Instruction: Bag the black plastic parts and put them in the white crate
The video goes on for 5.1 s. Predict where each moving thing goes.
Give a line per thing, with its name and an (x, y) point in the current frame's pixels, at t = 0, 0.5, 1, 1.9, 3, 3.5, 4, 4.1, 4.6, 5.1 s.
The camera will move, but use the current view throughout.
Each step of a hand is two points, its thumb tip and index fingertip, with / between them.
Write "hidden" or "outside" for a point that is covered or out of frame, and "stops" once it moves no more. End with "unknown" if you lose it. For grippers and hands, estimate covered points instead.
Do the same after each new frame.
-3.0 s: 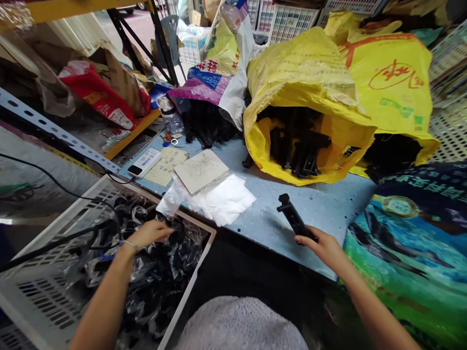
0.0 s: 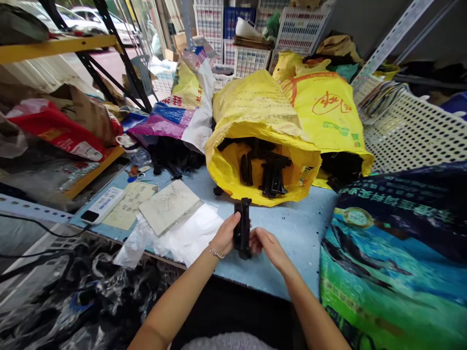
black plastic part: (243, 228) (244, 229) (262, 256) (290, 272) stops
black plastic part: hidden hidden (277, 180) (248, 228) (266, 264) stops
black plastic part: hidden hidden hidden hidden (240, 223) (240, 216) (237, 228) (249, 238) (259, 253) (259, 253)
black plastic part: hidden hidden hidden (278, 185) (278, 185) (278, 185) (277, 179) (275, 184) (251, 223) (245, 237)
left hand: (239, 212)/(249, 217) (244, 214)/(245, 214) (262, 237)/(257, 224) (244, 205)/(249, 212) (245, 212)/(245, 210) (238, 201)/(244, 205) (243, 219)/(240, 213) (254, 228)/(244, 215) (256, 222)/(254, 210) unknown
right hand: (256, 228)/(249, 236) (247, 246)/(248, 254) (273, 177)/(280, 176) (247, 246)/(249, 250) (252, 215)/(251, 230) (246, 239)/(247, 247) (271, 190)/(274, 190) (278, 191)/(280, 193) (260, 204)/(261, 213) (250, 226)/(251, 234)

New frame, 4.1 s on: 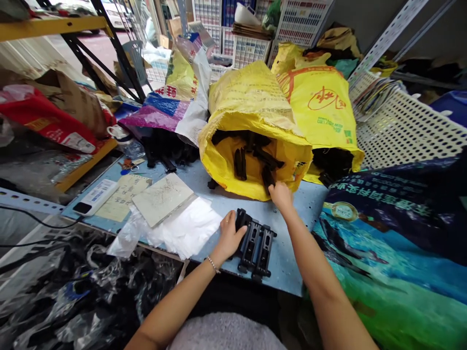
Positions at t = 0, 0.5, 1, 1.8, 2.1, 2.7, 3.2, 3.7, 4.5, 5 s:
black plastic part: (240, 229) (248, 242) stops
black plastic part: (268, 179) (240, 214) (235, 228) (227, 245) stops
black plastic part: hidden (260, 166) (260, 166) (236, 206) (236, 209) (228, 226) (238, 231) (203, 226) (166, 255) (100, 313)
small clear plastic bag: hidden hidden hidden hidden hidden hidden (196, 223) (190, 226) (171, 246) (112, 300)
right hand: (271, 186)/(273, 187) (251, 197)/(252, 206) (241, 219)/(243, 226) (254, 209)/(250, 214) (245, 197)/(245, 209) (238, 240)/(238, 244) (235, 251)/(233, 243) (202, 234)/(202, 234) (180, 296)/(180, 269) (189, 296)/(184, 276)

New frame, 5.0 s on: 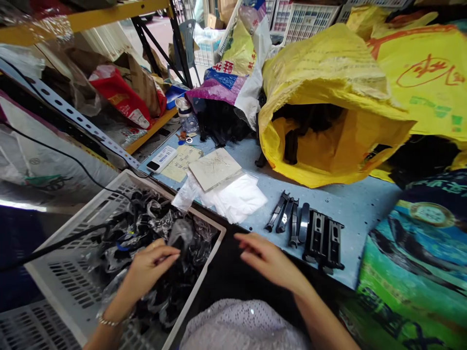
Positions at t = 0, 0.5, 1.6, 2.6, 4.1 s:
black plastic part: (300, 224) (300, 224) (300, 224) (279, 212) (262, 198)
black plastic part: (281, 213) (279, 214) (252, 213) hidden hidden
left hand: (175, 252)/(178, 250) (154, 228)/(148, 237) (234, 202)/(247, 189) (186, 219)/(179, 225) (235, 193)/(240, 192)
right hand: (246, 250)/(239, 234) (276, 222)/(287, 215) (258, 222)/(251, 224) (293, 215)/(284, 203) (260, 213)/(262, 203)

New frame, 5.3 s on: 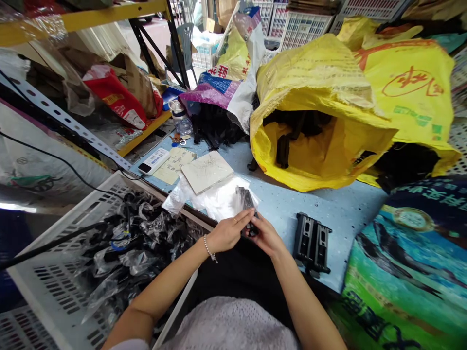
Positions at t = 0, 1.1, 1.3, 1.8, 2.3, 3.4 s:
black plastic part: (321, 248) (321, 248) (321, 248) (321, 248) (321, 248) (309, 245)
black plastic part: (304, 240) (275, 221) (280, 204) (253, 198) (244, 214) hidden
left hand: (240, 233)/(255, 214) (189, 223)/(187, 228) (246, 211)/(245, 211) (237, 201)/(232, 199) (226, 204)/(238, 188) (179, 226)/(172, 231)
right hand: (249, 217)/(246, 208) (289, 221)/(281, 214) (285, 214)/(280, 208) (251, 205)/(249, 205) (247, 222)/(242, 226) (330, 239)/(310, 226)

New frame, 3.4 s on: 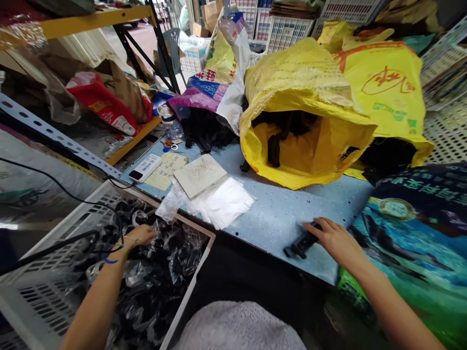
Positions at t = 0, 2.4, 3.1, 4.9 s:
left hand: (174, 233)/(166, 239) (135, 243)/(133, 241) (279, 160)/(272, 156) unknown
right hand: (322, 234)/(303, 222) (248, 246)/(243, 249) (275, 160)/(270, 165) unknown

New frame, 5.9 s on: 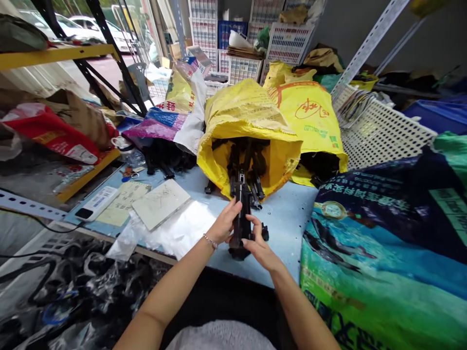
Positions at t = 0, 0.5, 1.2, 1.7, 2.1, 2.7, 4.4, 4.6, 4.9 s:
black plastic part: (241, 220) (238, 229) (240, 252) stops
black plastic part: hidden (238, 191) (238, 187) (233, 217) (229, 220) (233, 238) stops
black plastic part: hidden hidden hidden hidden hidden hidden (215, 225) (214, 222) (229, 245)
left hand: (240, 202)/(245, 198) (243, 236)/(237, 212) (233, 223)/(234, 222) unknown

